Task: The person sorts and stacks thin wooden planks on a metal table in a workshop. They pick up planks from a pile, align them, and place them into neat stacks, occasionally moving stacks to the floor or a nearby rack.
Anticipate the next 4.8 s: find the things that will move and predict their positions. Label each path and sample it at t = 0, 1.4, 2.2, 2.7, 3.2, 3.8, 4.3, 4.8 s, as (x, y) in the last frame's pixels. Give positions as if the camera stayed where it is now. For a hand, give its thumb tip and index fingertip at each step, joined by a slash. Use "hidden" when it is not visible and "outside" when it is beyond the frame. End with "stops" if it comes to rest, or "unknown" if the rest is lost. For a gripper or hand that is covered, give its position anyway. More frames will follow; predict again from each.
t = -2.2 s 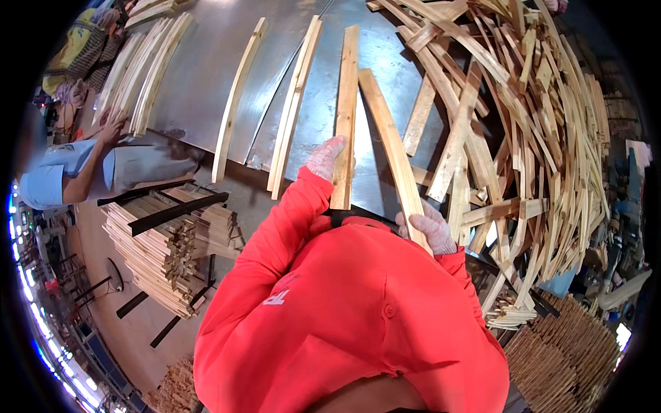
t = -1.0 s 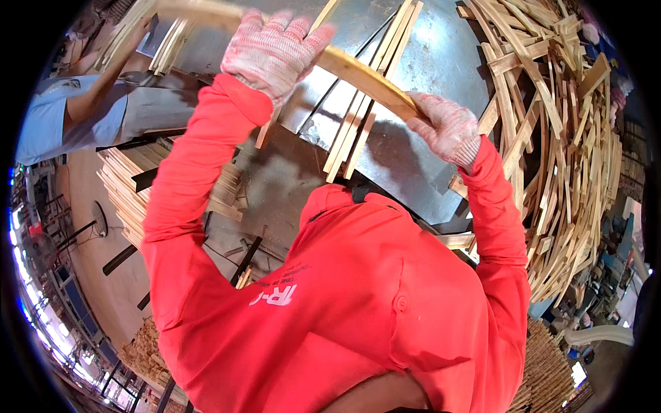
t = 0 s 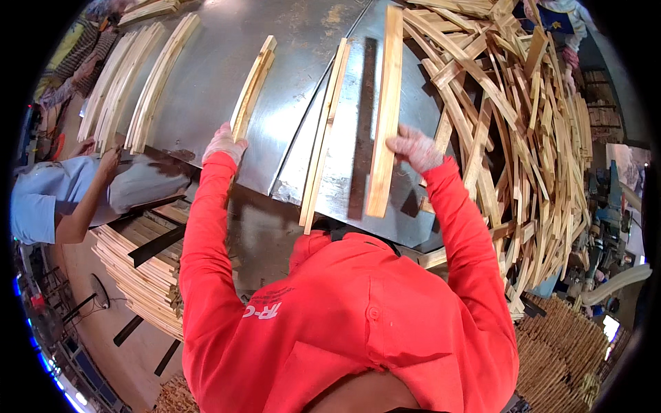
wide bundle of wooden planks: (324, 132) (324, 132) (324, 132) (324, 132) (341, 115) (357, 126) stops
small bundle of curved planks: (246, 103) (240, 130) stops
curved wooden plank: (252, 103) (251, 134) (251, 134) (251, 134) (251, 134) hidden hidden hidden
thin wooden plank: (386, 112) (458, 173) (377, 150) (365, 138) (336, 114) hidden hidden hidden
thin wooden plank: hidden hidden (431, 165) (373, 138) (343, 115) hidden hidden hidden
thin wooden plank: hidden hidden (478, 183) (477, 164) (463, 183) (408, 125) stops
thin wooden plank: hidden hidden hidden (460, 74) (460, 74) (458, 70) (440, 78) (404, 120)
left hand: (246, 140)/(227, 123) (339, 148)/(328, 118) (378, 194)/(372, 192) (371, 192)/(345, 172) (330, 185)/(294, 159) (336, 200)/(308, 166) (421, 161)/(413, 147) (374, 180)/(382, 184)
right hand: (387, 137)/(380, 130) (461, 174)/(450, 170) (436, 181)/(422, 179) (464, 198)/(478, 173) (441, 172)/(431, 169) (463, 88)/(471, 76) (432, 89)/(427, 86) (447, 76)/(470, 75)

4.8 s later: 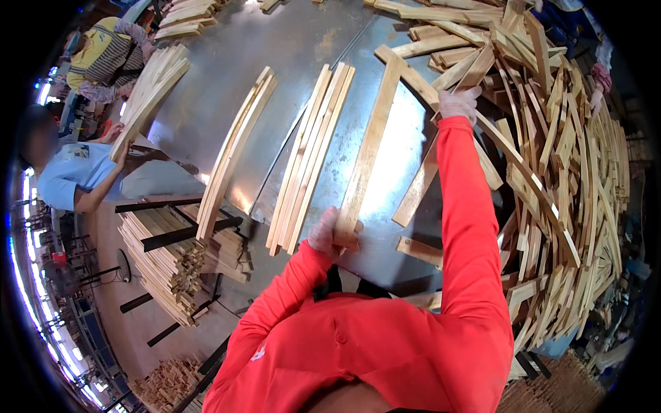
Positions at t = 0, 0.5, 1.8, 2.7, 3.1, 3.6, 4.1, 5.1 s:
wide bundle of wooden planks: (309, 157) (309, 157) (309, 157) (315, 160) (315, 166) (315, 166) (315, 166) (321, 166)
thin wooden plank: (369, 150) (378, 169) (355, 187) hidden hidden hidden hidden hidden
thin wooden plank: (475, 70) (459, 84) (382, 178) (341, 163) (343, 173) (343, 173) hidden hidden
thin wooden plank: (418, 186) (418, 186) (418, 186) (436, 169) (409, 232) (397, 234) (354, 194) (329, 173)
thin wooden plank: (469, 310) (469, 310) (469, 310) (469, 310) (469, 310) (471, 297) (433, 261) (335, 183)
left hand: (337, 212)/(354, 216) (348, 232)/(364, 230) (349, 270)/(344, 240) (315, 244)/(279, 207) (367, 220)/(386, 229) (350, 263)/(354, 244) (344, 243)/(335, 225) (301, 217)/(280, 197)
right hand: (449, 96)/(478, 95) (457, 154)/(478, 131) (364, 238)/(361, 220) (369, 186)/(399, 169) (406, 226)/(421, 207) (462, 288)/(473, 262) (434, 187)/(434, 170) (340, 184)/(367, 171)

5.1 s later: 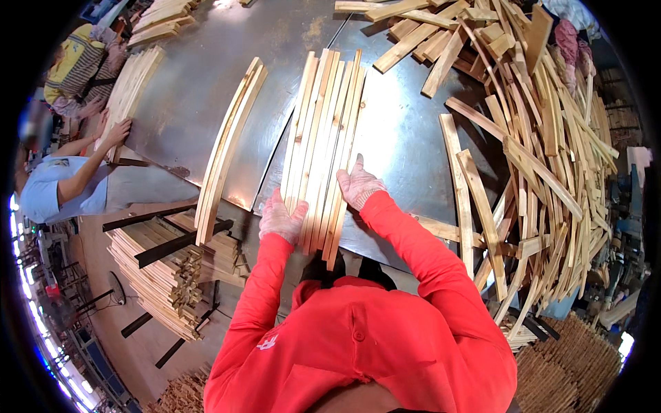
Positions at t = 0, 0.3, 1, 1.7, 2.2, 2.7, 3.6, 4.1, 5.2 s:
wide bundle of wooden planks: (322, 153) (320, 155) (328, 16) (340, 160) (341, 162) (341, 162) (341, 160) (347, 168) (336, 156)
thin wooden plank: hidden hidden hidden hidden hidden hidden (368, 171) (317, 158) (237, 153)
left hand: (305, 207)/(280, 190) (297, 179)/(279, 159) outside (317, 135)/(308, 126) (268, 161)/(238, 139) (288, 175)/(262, 147) (325, 189)/(296, 158) (272, 198)/(260, 178) (280, 168)/(242, 142)
right hand: (342, 170)/(366, 155) (350, 141)/(368, 125) (422, 1)/outside (363, 151)/(385, 132) (351, 196)/(390, 159) (356, 212)/(394, 177) (359, 211)/(371, 201) (416, 195)/(446, 166) (359, 216)/(377, 187)

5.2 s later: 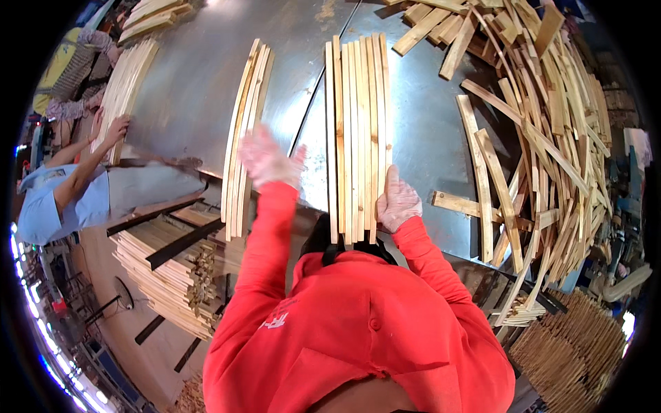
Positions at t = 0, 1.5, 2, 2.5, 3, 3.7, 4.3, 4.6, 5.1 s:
wide bundle of wooden planks: (358, 136) (164, 108) (146, 101) stops
small bundle of curved planks: (244, 136) (165, 328) (160, 339) (165, 325) hidden hidden hidden hidden hidden
bunch of pale wooden planks: hidden hidden hidden hidden (444, 120) (408, 170) (407, 173) (401, 181) (316, 160)
thin wooden plank: hidden hidden hidden hidden hidden hidden (530, 164) (526, 140) (510, 127)
left hand: (300, 152)/(259, 128) (214, 326)/(204, 335) (186, 329)/(185, 345) (185, 295)/(183, 311) (160, 247)/(146, 243) (411, 186)/(416, 193) (412, 192)/(411, 195) (399, 178)/(399, 173) (308, 150)/(310, 150)
right hand: (383, 195)/(400, 166) (186, 119)/(190, 98) (247, 147)/(239, 129) (254, 190)/(252, 164) (422, 182)/(448, 170) (449, 190)/(454, 189) (422, 201)/(424, 190) (526, 214)/(554, 207) (483, 229)/(513, 201)

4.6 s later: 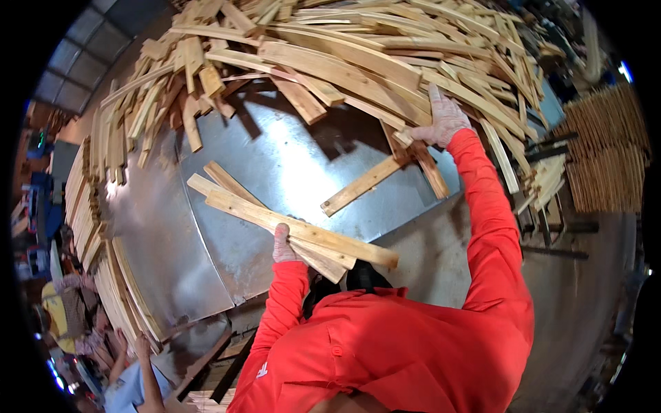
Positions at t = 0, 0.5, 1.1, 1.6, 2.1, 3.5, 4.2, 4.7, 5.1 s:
bunch of pale wooden planks: (289, 225) (241, 260) (207, 264) (188, 272) (184, 288) stops
thin wooden plank: (346, 81) (282, 113) (238, 210) (238, 210) (208, 219) (225, 217) (221, 234) (197, 264) (188, 240)
thin wooden plank: hidden hidden (240, 181) (240, 181) (240, 181) (228, 203) (211, 236) (186, 269) (192, 255)
knotty wooden plank: (364, 184) (364, 184) (364, 184) (364, 184) (364, 184) (364, 184) (364, 184) (363, 181) (250, 171)
left hand: (282, 226)/(289, 219) (228, 260)/(235, 256) (204, 259)/(215, 259) (200, 275)/(190, 276) (229, 271)/(250, 261) (249, 239)/(251, 227) (238, 255)/(239, 245) (201, 286)/(213, 272) (218, 265)/(213, 270)
right hand: (411, 130)/(432, 89) (351, 205)/(354, 151) (262, 304)/(255, 269) (253, 275)/(250, 238) (230, 256)/(233, 254) (261, 217)/(266, 210) (242, 261)/(238, 244) (375, 188)/(360, 164) (262, 176)/(254, 153)

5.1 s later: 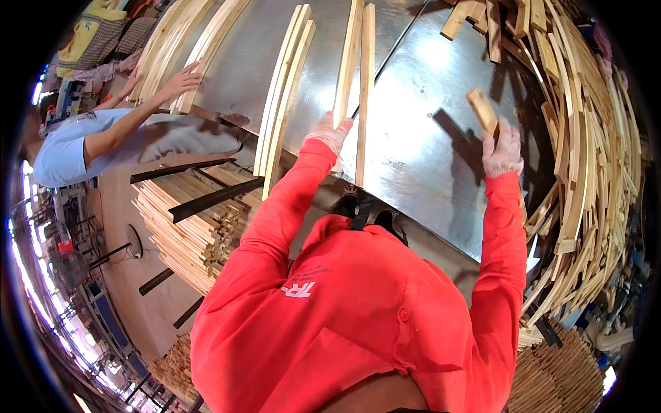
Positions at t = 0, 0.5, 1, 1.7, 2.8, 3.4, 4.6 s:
bunch of pale wooden planks: (282, 95) (291, 76) (280, 66) (280, 66) (299, 65) (294, 96) (294, 96)
thin wooden plank: (347, 67) (302, 75) hidden hidden hidden hidden hidden
thin wooden plank: (366, 95) (366, 95) (370, 73) (304, 70) hidden hidden hidden
knotty wooden plank: (491, 124) (481, 136) (451, 93) (424, 103) (312, 68) hidden hidden
pair of wooden planks: hidden hidden hidden hidden (588, 167) (551, 172) (404, 129)
bunch of curved wooden planks: hidden hidden hidden hidden hidden (579, 278) (587, 190)
left hand: (355, 122)/(334, 115) (290, 127)/(257, 104) (364, 159)/(356, 129) (368, 85)/(373, 91) (285, 128)/(254, 102) (524, 191)/(517, 186) (407, 158)/(411, 167)
right hand: (483, 132)/(501, 117) (502, 191)/(515, 173) (455, 166)/(454, 152) (431, 127)/(409, 128) (568, 222)/(586, 220) (511, 240)/(524, 228) (597, 254)/(618, 234)

